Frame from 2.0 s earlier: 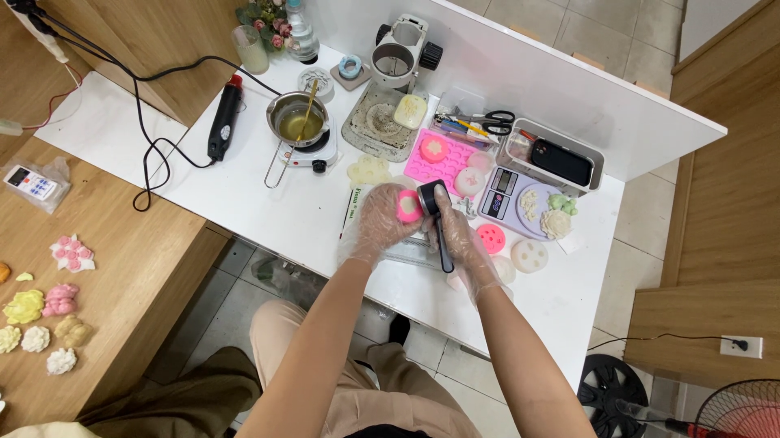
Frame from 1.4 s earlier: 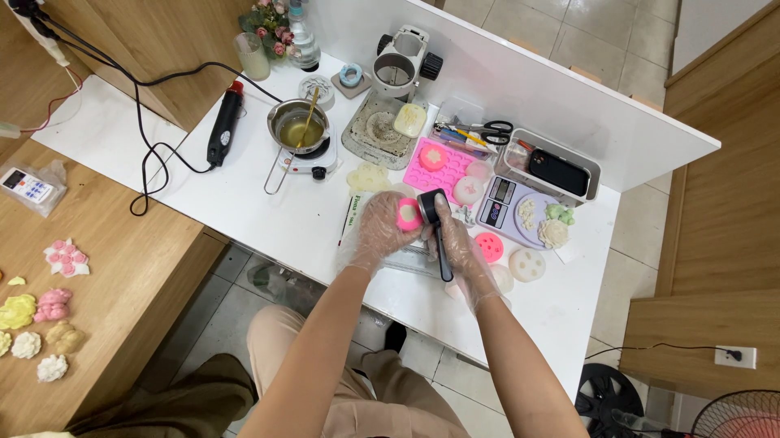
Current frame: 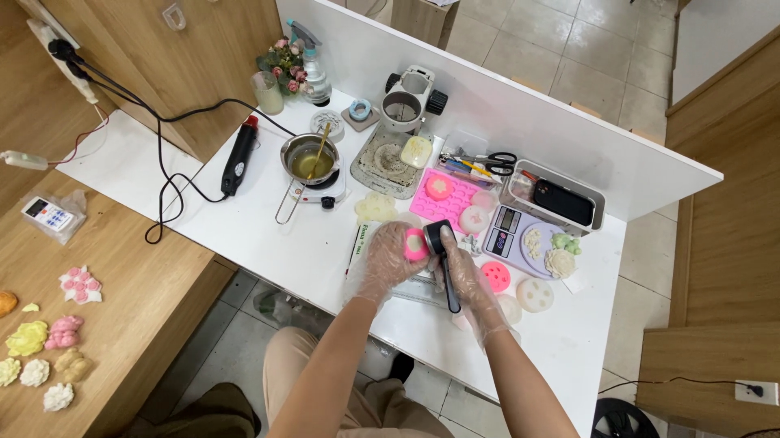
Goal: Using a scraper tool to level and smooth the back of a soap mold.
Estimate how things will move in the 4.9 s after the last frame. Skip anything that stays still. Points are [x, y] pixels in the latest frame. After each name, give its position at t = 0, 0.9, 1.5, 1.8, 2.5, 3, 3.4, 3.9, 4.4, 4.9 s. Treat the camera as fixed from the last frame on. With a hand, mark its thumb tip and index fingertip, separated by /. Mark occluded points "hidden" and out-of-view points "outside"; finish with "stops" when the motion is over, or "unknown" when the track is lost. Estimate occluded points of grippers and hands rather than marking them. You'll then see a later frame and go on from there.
black handheld tool: [444, 255] [439, 254] [439, 256] [438, 254] [437, 259] [438, 258] [432, 255] [441, 250] [416, 287] [410, 301]
left hand: [430, 256]/[410, 228] [426, 253]/[408, 230] [427, 257]/[408, 233] [425, 256]/[410, 232] [423, 259]/[406, 229] [387, 288]/[359, 254] [362, 302]/[345, 272] [380, 228]/[371, 197] [409, 222]/[389, 193] [416, 222]/[390, 189]
right hand: [445, 230]/[435, 267] [441, 227]/[431, 267] [442, 229]/[431, 269] [440, 229]/[428, 265] [442, 235]/[430, 269] [442, 235]/[429, 270] [438, 229]/[424, 266] [455, 222]/[431, 254] [394, 286]/[394, 282] [377, 297]/[388, 289]

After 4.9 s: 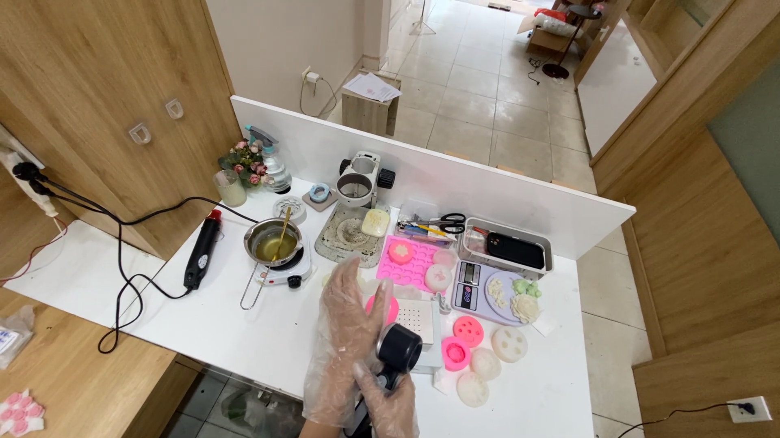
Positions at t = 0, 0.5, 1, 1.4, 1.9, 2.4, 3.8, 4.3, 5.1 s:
black handheld tool: [392, 367] [390, 365] [392, 372] [406, 370] [405, 365] [399, 373] [425, 321] [412, 315] [410, 316]
left hand: [384, 284]/[355, 257] [391, 286]/[352, 260] [383, 294]/[366, 269] [337, 275]/[360, 265] [340, 281]/[361, 255] [341, 278]/[358, 259] [414, 332]/[374, 278] [401, 327]/[382, 281] [398, 320]/[382, 285]
right hand: [358, 369]/[369, 358] [360, 377]/[369, 370] [368, 390]/[375, 375] [377, 380]/[381, 362] [380, 380]/[384, 377] [380, 395]/[383, 390] [417, 305]/[426, 344] [402, 301]/[408, 330] [402, 301]/[408, 333]

